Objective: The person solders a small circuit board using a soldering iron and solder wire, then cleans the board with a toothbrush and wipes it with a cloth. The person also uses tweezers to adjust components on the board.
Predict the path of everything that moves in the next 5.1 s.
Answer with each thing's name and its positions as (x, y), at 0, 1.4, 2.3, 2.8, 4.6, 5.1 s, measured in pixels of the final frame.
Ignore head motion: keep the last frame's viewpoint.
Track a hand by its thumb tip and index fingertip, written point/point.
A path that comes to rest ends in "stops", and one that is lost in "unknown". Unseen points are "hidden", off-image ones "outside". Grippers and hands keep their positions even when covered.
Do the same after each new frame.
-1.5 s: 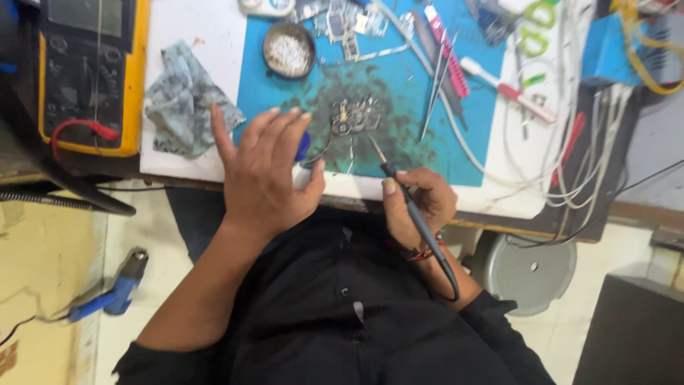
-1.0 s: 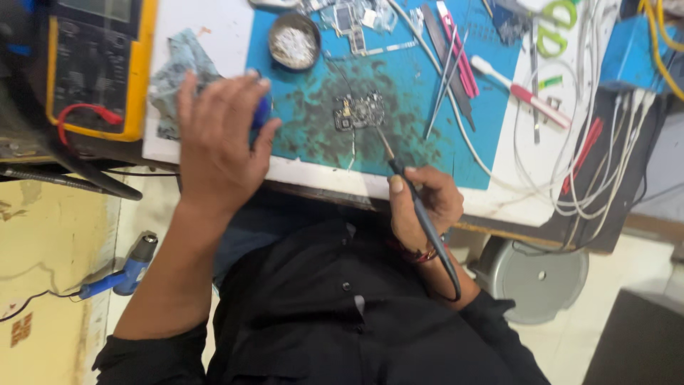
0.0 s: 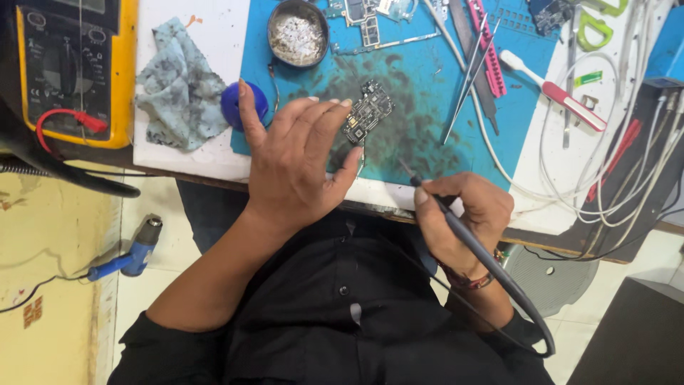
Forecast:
soldering iron: (457, 227) (416, 213) (417, 213) (417, 212) hidden hidden
left hand: (358, 152)/(343, 104) (349, 145)/(343, 117) (341, 153)/(345, 143) (342, 153)/(344, 142) (261, 210)/(219, 166) (206, 196)/(120, 179)
right hand: (423, 189)/(429, 183) (387, 184)/(401, 179) stops

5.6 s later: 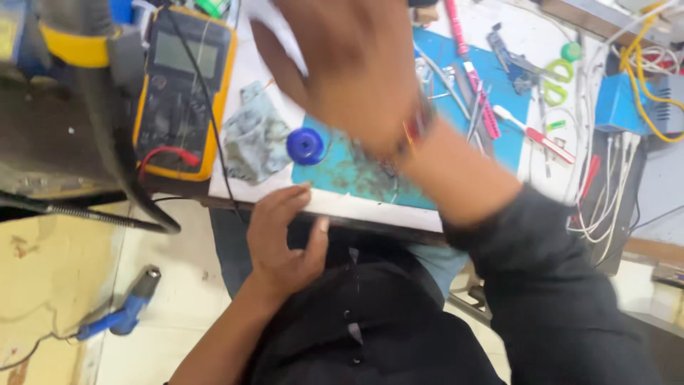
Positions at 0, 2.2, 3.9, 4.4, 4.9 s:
red and white toothbrush: (533, 134) (456, 200) (445, 208) (422, 195) (422, 199)
left hand: (323, 217)/(307, 193) (355, 9)/outside unknown
right hand: (279, 41)/outside (473, 201)/(450, 184) (451, 220)/(447, 190) (424, 217)/(412, 188) (425, 217)/(407, 184)

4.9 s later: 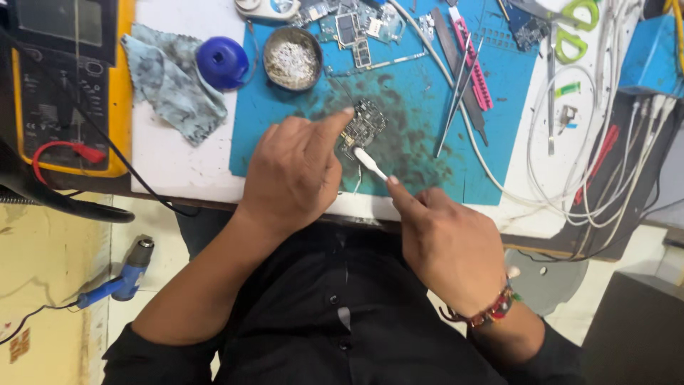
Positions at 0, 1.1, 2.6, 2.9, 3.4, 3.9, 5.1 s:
red and white toothbrush: (395, 187) (463, 192) (410, 146) (414, 139) (417, 147) (383, 170) (527, 116)
metal tweezers: (455, 99) (455, 99) (455, 99) (455, 99) (455, 99) (455, 99) (466, 168)
left hand: (329, 151)/(350, 108) (359, 163)/(347, 109) (363, 169)/(365, 103) (367, 171)/(368, 103) (366, 177)/(368, 104) (373, 202)/(363, 102) (316, 138)/(306, 107)
right hand: (396, 207)/(378, 170) (454, 195)/(456, 173) (419, 162)/(396, 145) (424, 172)/(397, 153) (411, 169)/(393, 153) (397, 186)/(380, 169) (454, 143)/(466, 137)

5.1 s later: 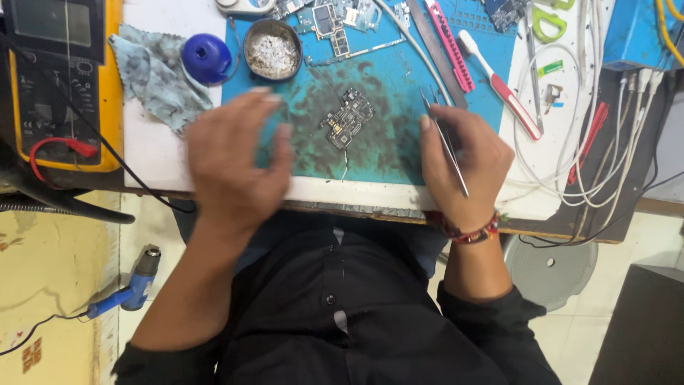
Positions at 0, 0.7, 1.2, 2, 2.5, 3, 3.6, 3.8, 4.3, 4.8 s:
metal tweezers: (447, 147) (419, 194) (429, 178) (411, 176) (417, 189) (409, 234) (359, 232) (341, 217) (348, 264) (359, 259)
stained light blue cloth: (158, 77) (319, 185) (332, 203) (322, 215) (347, 191) (342, 237) (332, 222) (331, 214) (346, 215) (346, 215)
left hand: (288, 125)/(273, 94) (280, 162)/(279, 171) (305, 200)/(291, 207) (295, 203)/(279, 210) (315, 201)/(290, 172) (340, 224)/(347, 214) (326, 204)/(339, 187) (332, 203)/(345, 185) (347, 239)/(354, 214) (382, 293)/(366, 279)
right hand: (428, 120)/(440, 113) (387, 196)/(393, 172) (418, 184)/(417, 164) (406, 181)/(396, 170) (413, 197)/(409, 183) (394, 241)/(391, 226) (357, 248)/(347, 242) (342, 248)/(332, 245) (362, 236)/(344, 220) (352, 237)/(348, 215)

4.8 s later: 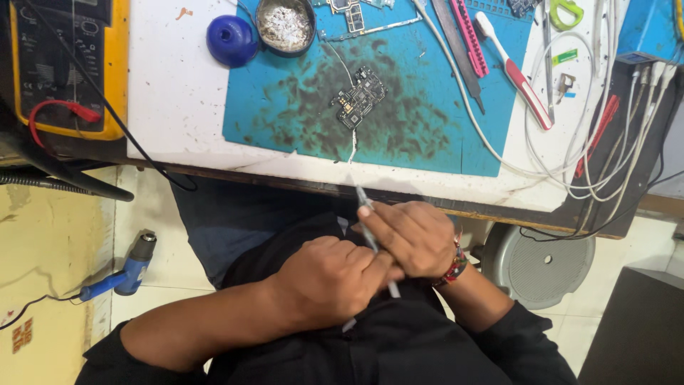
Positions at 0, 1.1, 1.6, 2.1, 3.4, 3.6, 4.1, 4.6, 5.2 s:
metal tweezers: (376, 246) (405, 162) stops
stained light blue cloth: (364, 201) (395, 158) stops
left hand: (396, 282)/(379, 267) (344, 136)/(344, 122) stops
right hand: (366, 226)/(365, 202) (370, 141)/(376, 127) (370, 140)/(375, 125) (368, 136)/(373, 122) (368, 140)/(373, 124) (370, 140)/(375, 124) (369, 142)/(375, 127) (365, 143)/(371, 129) (364, 144)/(369, 126)

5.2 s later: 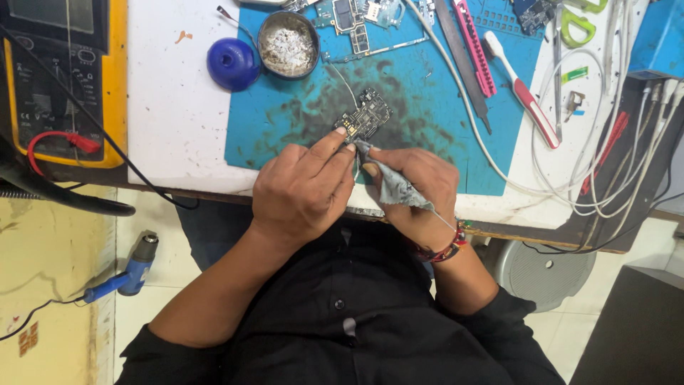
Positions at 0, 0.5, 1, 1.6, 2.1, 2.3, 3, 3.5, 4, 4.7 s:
metal tweezers: (408, 188) (408, 188) (410, 194) (408, 193) (404, 202) stops
stained light blue cloth: (398, 185) (399, 184) (398, 191) (398, 190) (392, 197) (392, 198) (393, 200) (392, 200) (393, 193) (392, 194)
right hand: (368, 170)/(374, 153) (371, 169)/(378, 155) (376, 175)/(379, 160) (375, 183)/(375, 158) (375, 189)/(373, 160) (372, 186)/(371, 159) (372, 186)/(370, 159) (372, 186)/(371, 158) (378, 192)/(373, 157) (372, 181)/(376, 159)

